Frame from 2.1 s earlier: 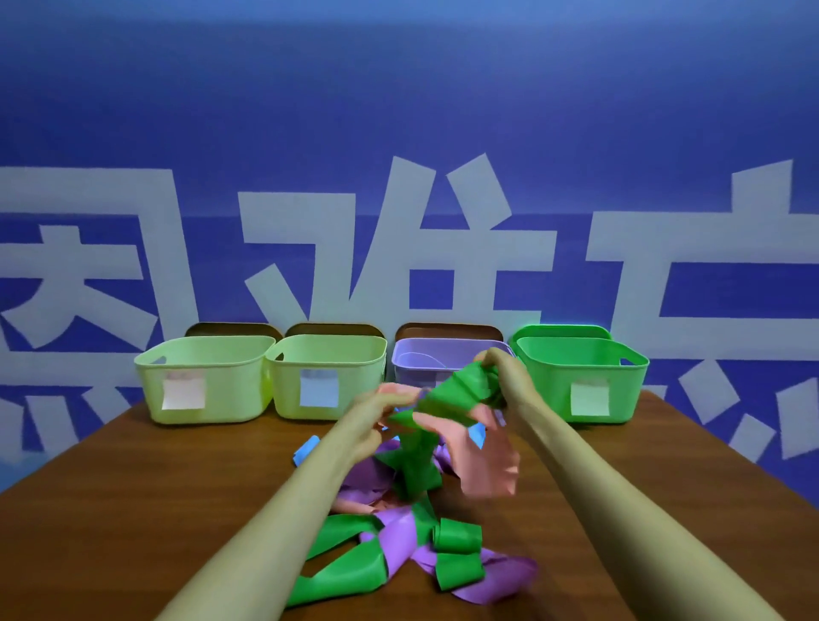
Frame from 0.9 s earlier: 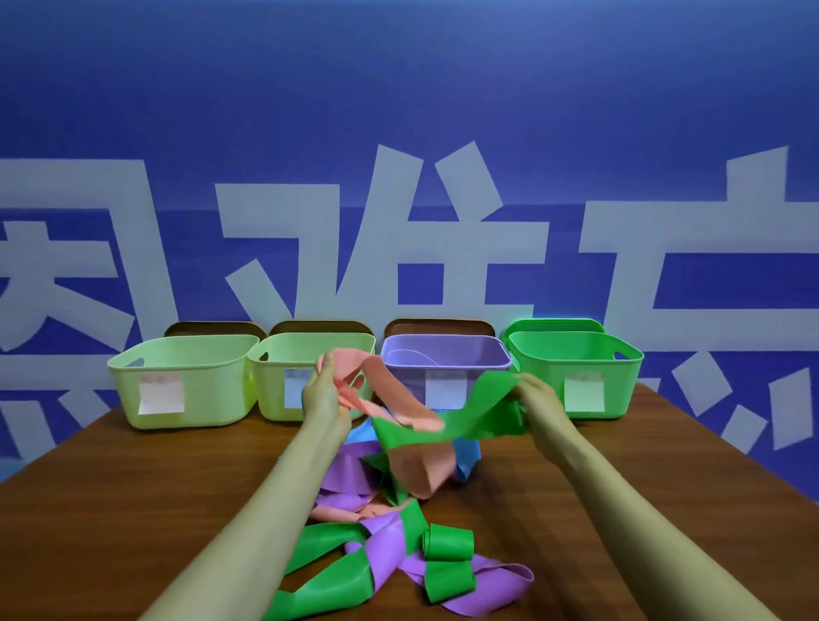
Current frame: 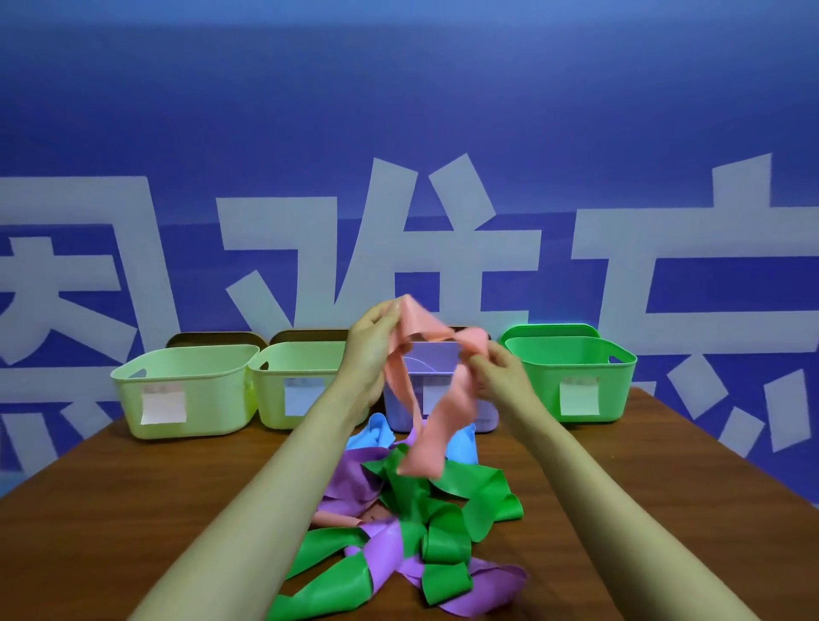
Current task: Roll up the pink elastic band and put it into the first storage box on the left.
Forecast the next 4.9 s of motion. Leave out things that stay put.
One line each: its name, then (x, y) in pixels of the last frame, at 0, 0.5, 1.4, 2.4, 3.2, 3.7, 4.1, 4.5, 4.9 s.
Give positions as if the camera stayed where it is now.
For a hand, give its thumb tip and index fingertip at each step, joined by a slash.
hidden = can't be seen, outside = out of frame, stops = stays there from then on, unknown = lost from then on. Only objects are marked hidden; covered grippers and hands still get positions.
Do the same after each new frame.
pink elastic band: (442, 378) (453, 442) (458, 433) (476, 393) (475, 383) (461, 392) (440, 379) (468, 419) (454, 405)
left hand: (400, 305)/(411, 306) (462, 422)/(451, 387) (408, 458)/(412, 429) (470, 426)/(467, 419) (432, 448)/(436, 438) (384, 415)/(389, 417) (371, 436)/(372, 429) (394, 393)/(398, 395) (459, 351)/(467, 349)
right hand: (465, 360)/(456, 358) (460, 370)/(442, 370) (478, 360)/(475, 354) (489, 283)/(486, 282) (516, 311)/(514, 310) (552, 340)/(545, 334) (525, 304)/(524, 302) (467, 326)/(468, 326) (457, 310)/(452, 306)

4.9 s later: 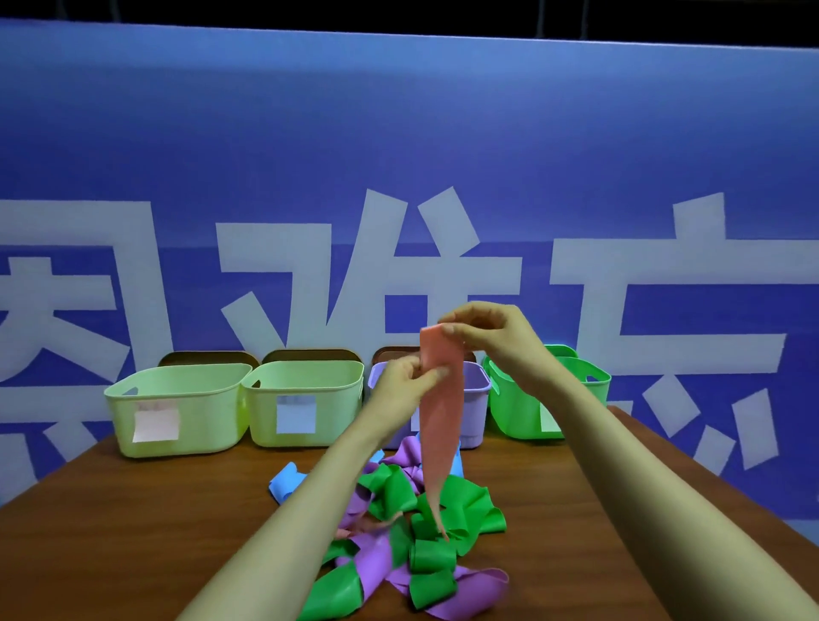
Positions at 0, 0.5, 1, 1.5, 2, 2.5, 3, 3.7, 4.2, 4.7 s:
pink elastic band: (440, 416) (455, 406) (441, 594) (418, 607) (417, 589) stops
left hand: (445, 367)/(452, 364) (448, 422)/(445, 406) (435, 510)/(445, 487) (414, 493)/(413, 492) (409, 488)/(412, 482) (408, 475)/(414, 477) (410, 472)/(414, 478) (412, 480)/(416, 478) (412, 480)/(415, 476) (413, 483)/(405, 472)
right hand: (444, 329)/(439, 326) (459, 318)/(457, 315) (436, 398)/(432, 394) (416, 485)/(414, 482) (415, 483)/(410, 472) (421, 479)/(411, 473) (421, 470)/(413, 475) (420, 481)/(418, 474) (416, 488)/(417, 472) (420, 480)/(417, 484)

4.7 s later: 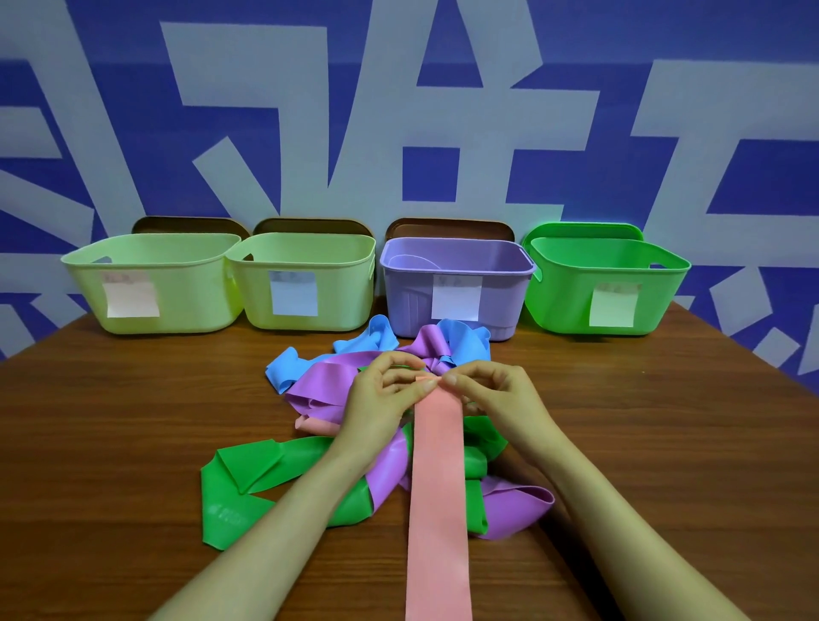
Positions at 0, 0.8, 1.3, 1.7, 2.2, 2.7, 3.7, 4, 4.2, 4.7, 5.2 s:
pink elastic band: (438, 497) (440, 496) (442, 492) (438, 494) (437, 493) (439, 495) (439, 491) (435, 478) (437, 475) (435, 463) (436, 455)
left hand: (434, 382)/(425, 368) (437, 388)/(432, 380) (442, 397)/(433, 379) (441, 387)/(431, 383) (440, 390)/(431, 379) (437, 388)/(431, 383) (434, 384)/(432, 384) (436, 388)/(434, 376) (437, 393)/(432, 372) (435, 383)/(432, 381) (436, 394)/(430, 375)
right hand: (444, 379)/(440, 383) (446, 399)/(445, 379) (449, 385)/(447, 380) (444, 401)/(446, 387) (447, 386)/(443, 391) (440, 401)/(443, 388) (440, 401)/(442, 385) (445, 379)/(442, 390) (446, 385)/(445, 387) (442, 400)/(446, 382) (445, 385)/(444, 387)

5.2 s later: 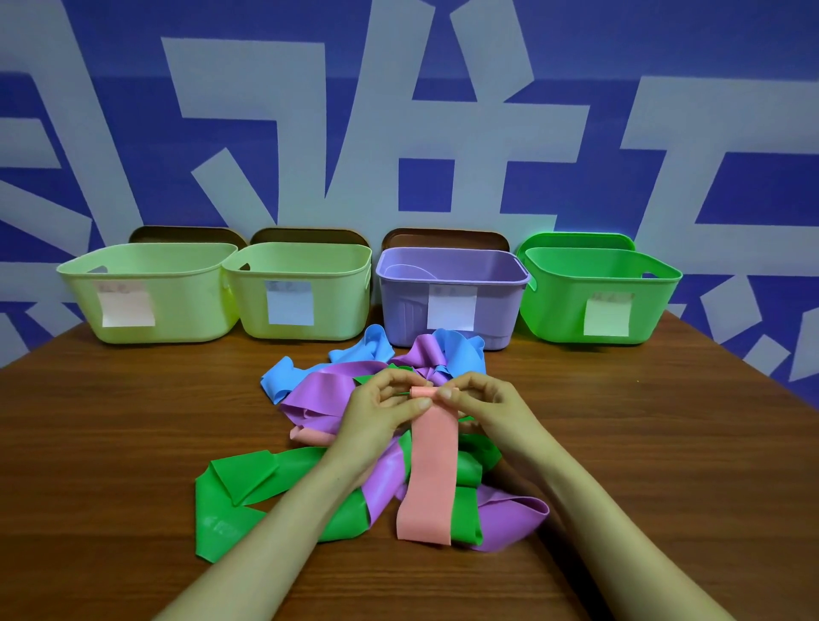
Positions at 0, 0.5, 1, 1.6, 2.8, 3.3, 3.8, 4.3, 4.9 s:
pink elastic band: (431, 464) (432, 454) (432, 443) (433, 434) (432, 427) (435, 418) (432, 407) (433, 397) (428, 393)
right hand: (440, 394)/(439, 395) (438, 406)/(441, 390) (441, 383)/(442, 395) (441, 396)/(445, 385) (442, 383)/(443, 384) (441, 397)/(449, 386) (439, 391)/(441, 377) (441, 399)/(444, 384) (439, 392)/(440, 385)

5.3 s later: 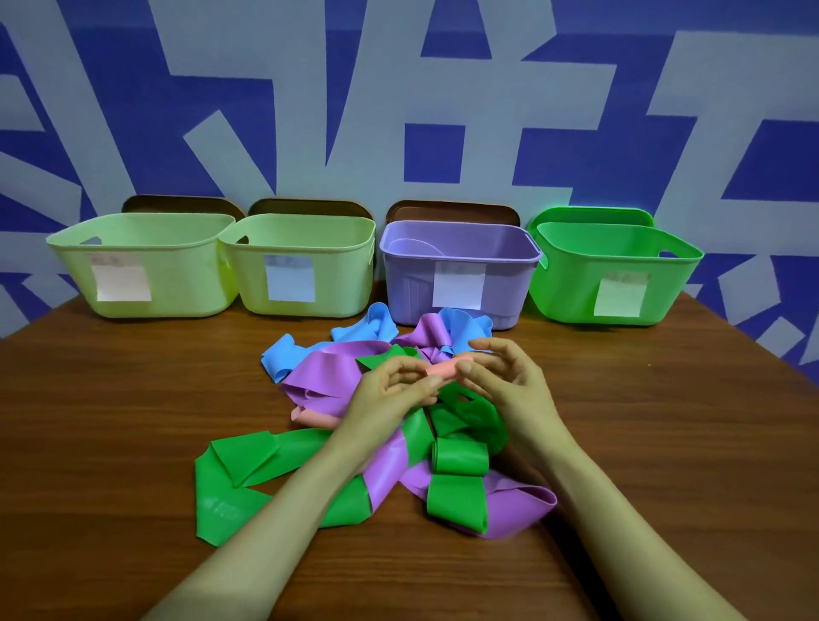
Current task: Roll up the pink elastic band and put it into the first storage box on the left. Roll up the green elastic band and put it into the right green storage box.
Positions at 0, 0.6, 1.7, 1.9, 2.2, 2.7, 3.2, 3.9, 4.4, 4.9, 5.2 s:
pink elastic band: (447, 369) (328, 176) (147, 271) (146, 273) (143, 277) (141, 268) (141, 268) hidden hidden hidden hidden
green elastic band: (466, 417) (466, 417) (466, 417) (466, 417) (466, 417) (466, 417) (466, 417) (466, 417) (466, 401) (472, 381) (439, 324)
left hand: (437, 385)/(434, 372) (321, 198)/(330, 191) unknown
right hand: (457, 369)/(467, 349) (319, 175)/(336, 175) (144, 273)/(147, 267) (149, 281)/(152, 273) (146, 281)/(153, 281) (155, 202)/(152, 199) (350, 42)/(353, 40) (491, 345)/(480, 318) (477, 420)/(476, 384) (479, 365)/(483, 353) (467, 269)/(473, 255)

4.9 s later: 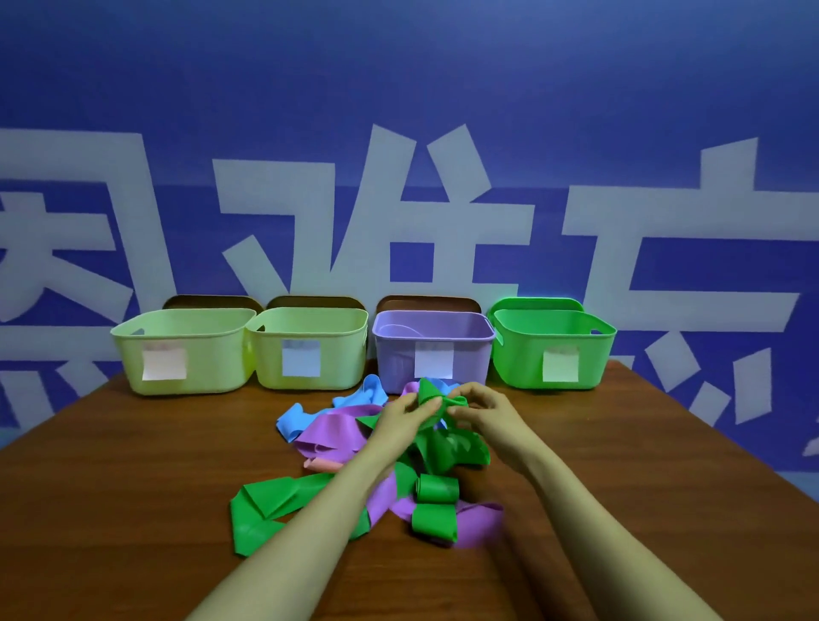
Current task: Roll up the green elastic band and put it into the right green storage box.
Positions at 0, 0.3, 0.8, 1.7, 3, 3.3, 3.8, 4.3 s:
green elastic band: (444, 429) (416, 382) (407, 364) (419, 331) (413, 354) (410, 348) (424, 318) (433, 367)
left hand: (442, 404)/(442, 404) (413, 331)/(422, 324) (406, 313)/(404, 311) (364, 343)/(361, 316) (415, 256)/(406, 243) (419, 248)/(401, 231) (429, 399)/(432, 394) (430, 330)/(447, 327)
right hand: (447, 413)/(448, 404) (433, 344)/(437, 335) (438, 271)/(430, 277) (444, 294)/(435, 266) (429, 265)/(426, 268) (428, 251)/(423, 257) (446, 214)/(441, 218) (453, 237)/(449, 243)

